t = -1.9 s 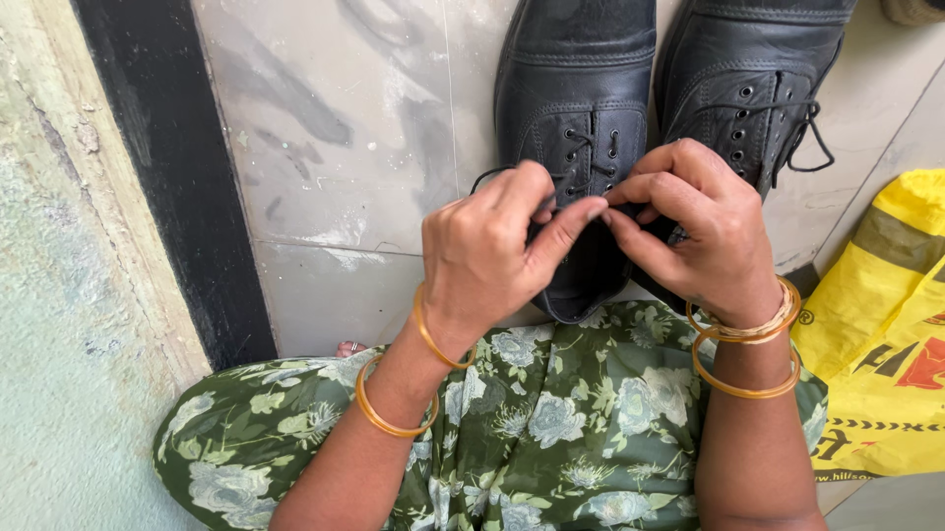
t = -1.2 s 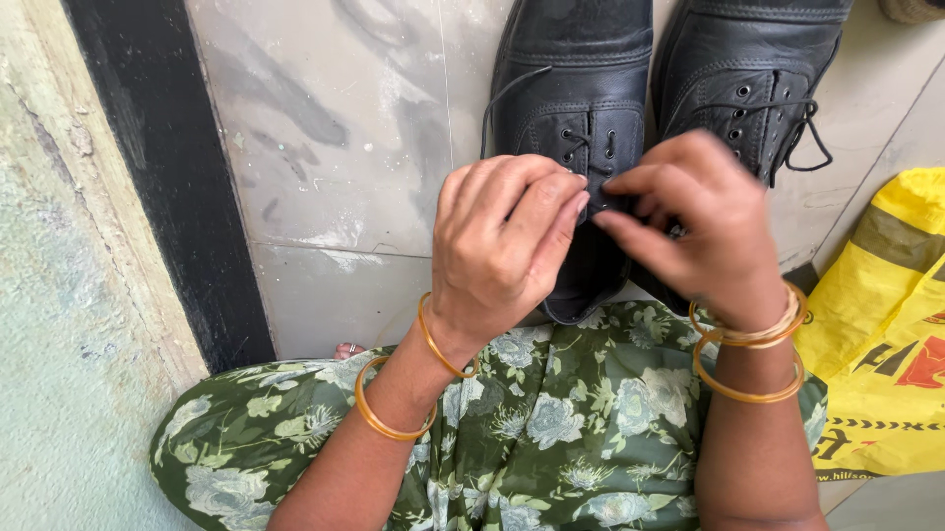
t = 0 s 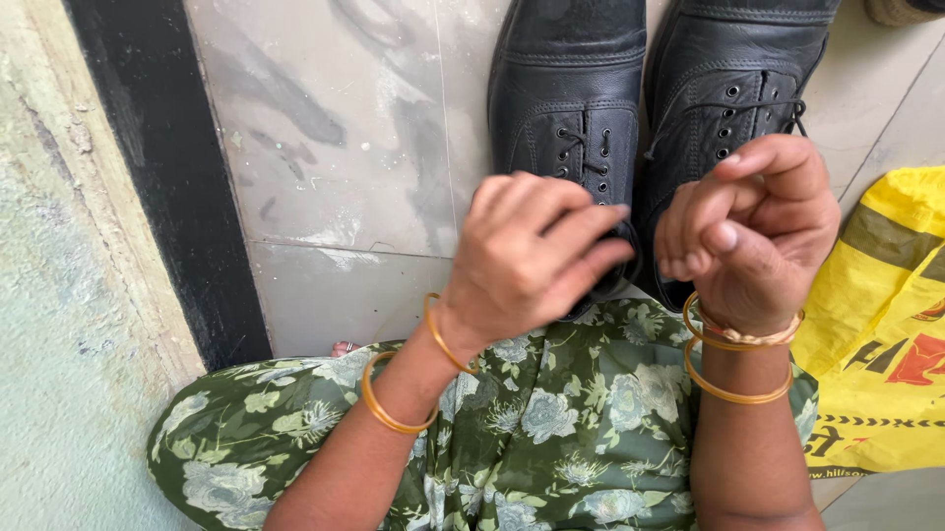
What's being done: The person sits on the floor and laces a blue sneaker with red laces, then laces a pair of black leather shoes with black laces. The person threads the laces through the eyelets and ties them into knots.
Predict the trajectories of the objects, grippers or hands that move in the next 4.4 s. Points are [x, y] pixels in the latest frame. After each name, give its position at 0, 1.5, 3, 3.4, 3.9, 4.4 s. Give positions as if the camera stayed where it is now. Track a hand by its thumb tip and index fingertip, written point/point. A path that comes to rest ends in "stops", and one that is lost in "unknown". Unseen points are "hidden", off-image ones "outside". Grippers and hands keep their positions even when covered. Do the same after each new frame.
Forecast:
black shoelace: [620, 221] [624, 246] [582, 187] [590, 181] [595, 180] [639, 169]
left hand: [621, 251]/[615, 209] [564, 203]/[557, 196] [566, 214]/[567, 153] [570, 195]/[576, 176] [542, 211]/[562, 141] [575, 220]/[587, 187]
right hand: [730, 227]/[735, 184] [671, 197]/[665, 192] [594, 181]/[601, 166] [605, 179]/[621, 168] [570, 217]/[595, 193] [652, 187]/[638, 183]

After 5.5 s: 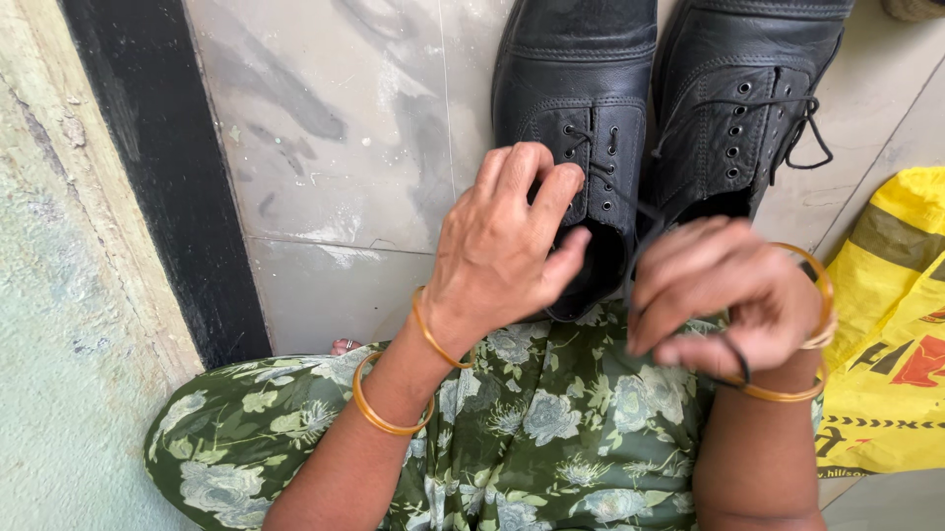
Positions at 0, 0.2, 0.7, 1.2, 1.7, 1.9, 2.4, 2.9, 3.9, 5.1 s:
black shoelace: [638, 221] [603, 229] [604, 221] [591, 164] [601, 183] [615, 199] [628, 200] [618, 283] [591, 185] [628, 199]
left hand: [577, 226]/[567, 179] [553, 205]/[551, 165] [531, 192]/[550, 144] [543, 200]/[571, 133] [575, 208]/[576, 137] [572, 200]/[617, 135] [561, 232]/[548, 238] [572, 184]/[575, 179] [586, 210]/[563, 172] [597, 263]/[577, 183]
right hand: [653, 343]/[632, 339] [619, 348]/[558, 330] [662, 374]/[614, 376] [618, 181]/[627, 156] [624, 180]/[651, 166] [687, 233]/[681, 184] [701, 228]/[712, 180] [874, 359]/[768, 325] [613, 217]/[608, 182] [809, 308]/[783, 293]

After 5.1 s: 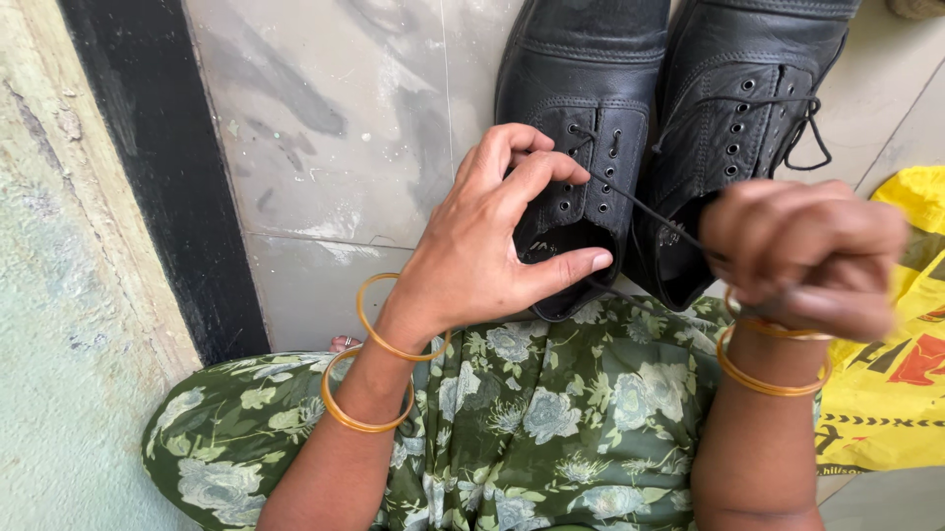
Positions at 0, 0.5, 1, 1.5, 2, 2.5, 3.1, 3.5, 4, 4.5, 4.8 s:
black shoelace: [628, 196] [614, 201] [587, 149] [584, 146] [585, 159] [578, 153] [598, 164] [593, 163] [584, 159] [584, 148] [585, 158]
left hand: [596, 260]/[577, 179] [530, 176]/[544, 146] [538, 173]/[556, 140] [563, 195]/[564, 149] [547, 191]/[546, 162] [549, 195]/[537, 176] [547, 193]/[537, 185] [551, 195]/[531, 159] [553, 198]/[537, 156] [549, 197]/[555, 166] [544, 191]/[536, 154]
right hand: [809, 305]/[783, 290] [749, 367]/[679, 312] [580, 179]/[587, 149] [574, 178]/[584, 163] [600, 179]/[610, 172] [570, 168]/[586, 168] [638, 174]/[656, 167] [625, 177]/[640, 173] [589, 176]/[602, 168] [582, 173]/[596, 150] [598, 182]/[616, 184]

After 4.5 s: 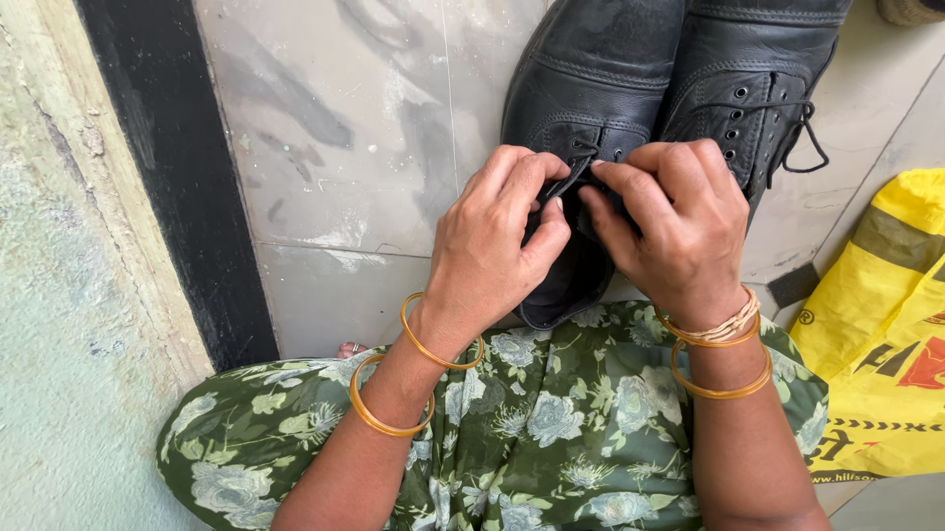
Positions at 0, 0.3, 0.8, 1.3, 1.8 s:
left hand: [554, 207]/[560, 177] [550, 201]/[542, 166] [569, 208]/[568, 164] [556, 198]/[552, 176] [558, 199]/[560, 148]
right hand: [586, 183]/[599, 162] [602, 192]/[620, 194] [632, 194]/[637, 185] [626, 198]/[634, 170] [596, 187]/[605, 178]

